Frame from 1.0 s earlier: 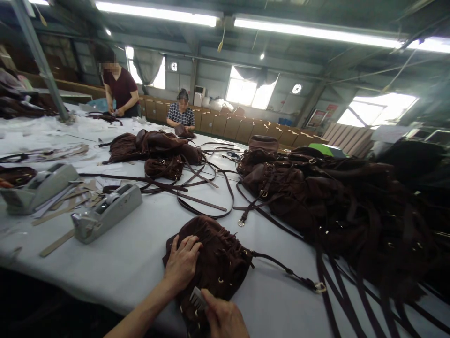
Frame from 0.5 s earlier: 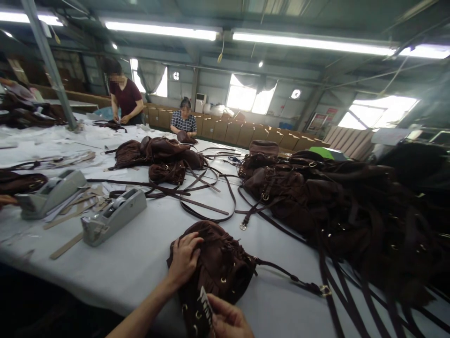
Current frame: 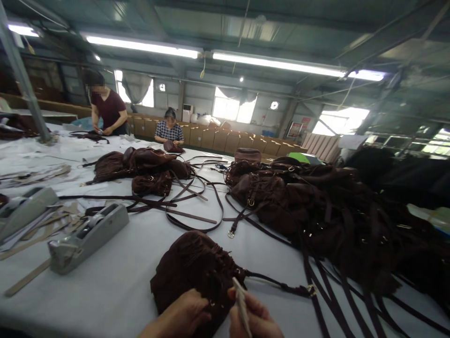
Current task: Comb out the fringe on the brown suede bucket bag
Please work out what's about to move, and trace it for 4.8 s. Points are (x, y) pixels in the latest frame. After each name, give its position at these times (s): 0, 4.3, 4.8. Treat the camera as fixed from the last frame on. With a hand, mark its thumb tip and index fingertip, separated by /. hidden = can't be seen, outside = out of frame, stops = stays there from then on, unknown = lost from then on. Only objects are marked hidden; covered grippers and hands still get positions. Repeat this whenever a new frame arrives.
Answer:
brown suede fringed bucket bag: (197, 280) (187, 282) (187, 276)
left hand: (212, 298)/(206, 311) (225, 259)/(228, 269) (198, 270)/(202, 238)

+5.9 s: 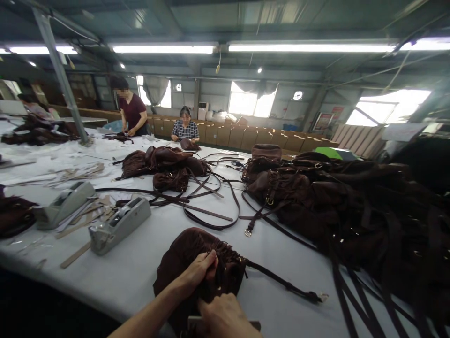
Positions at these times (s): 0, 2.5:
small grey comb: (199, 325) (224, 280)
left hand: (218, 248)/(217, 268) (210, 306)/(206, 260)
right hand: (206, 327)/(201, 317) (230, 284)/(219, 275)

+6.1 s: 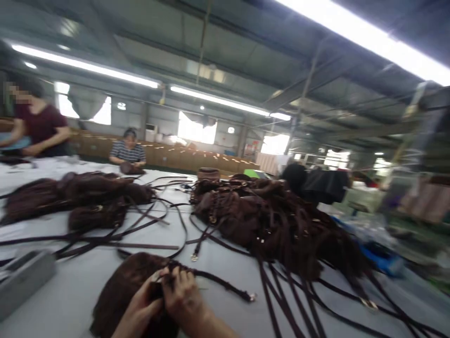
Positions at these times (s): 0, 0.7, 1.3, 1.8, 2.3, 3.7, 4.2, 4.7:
brown suede fringed bucket bag: (137, 296) (153, 318) (159, 306) (159, 309) (147, 313) (147, 321) (138, 333) (124, 332)
small grey comb: (160, 277) (161, 295) (161, 311) (153, 312) hidden hidden hidden hidden
left hand: (167, 290)/(167, 281) (178, 325)/outside (141, 333)/(139, 314) outside (132, 319)/(143, 319) (148, 325)/(154, 328) (91, 319)/(96, 305) (103, 308)/(119, 310)
right hand: (164, 288)/(160, 272) (211, 250)/(205, 244) (161, 315)/(156, 313) (161, 306)/(150, 313) (135, 336)/(132, 322) unknown

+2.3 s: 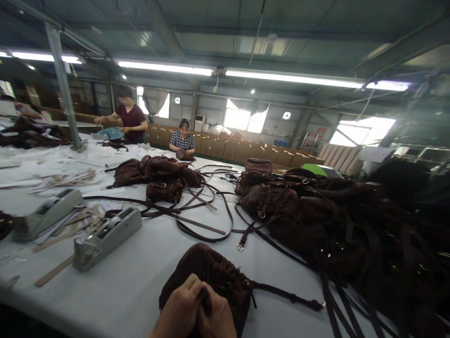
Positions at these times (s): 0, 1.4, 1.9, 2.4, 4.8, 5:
brown suede fringed bucket bag: (207, 287) (205, 292) (203, 302) (192, 294) (192, 290) (196, 290)
left hand: (197, 286)/(204, 291) (206, 296)/(211, 301) (171, 274)/(172, 263) (176, 267)/(185, 273) outside/(192, 336) (174, 296)/(167, 257)

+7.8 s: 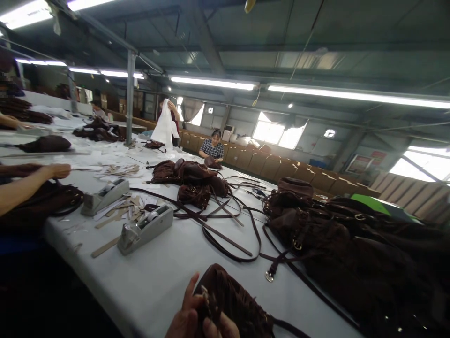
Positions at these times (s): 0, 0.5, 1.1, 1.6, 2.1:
brown suede fringed bucket bag: (229, 304) (224, 304) (212, 311) (213, 309) (207, 303)
small grey comb: hidden (218, 292) (212, 291) (205, 287) (197, 282)
left hand: (190, 302)/(196, 273) (211, 315)/(215, 325) (185, 284)/(184, 306) (193, 284)/(180, 306) (192, 331)/(196, 296)

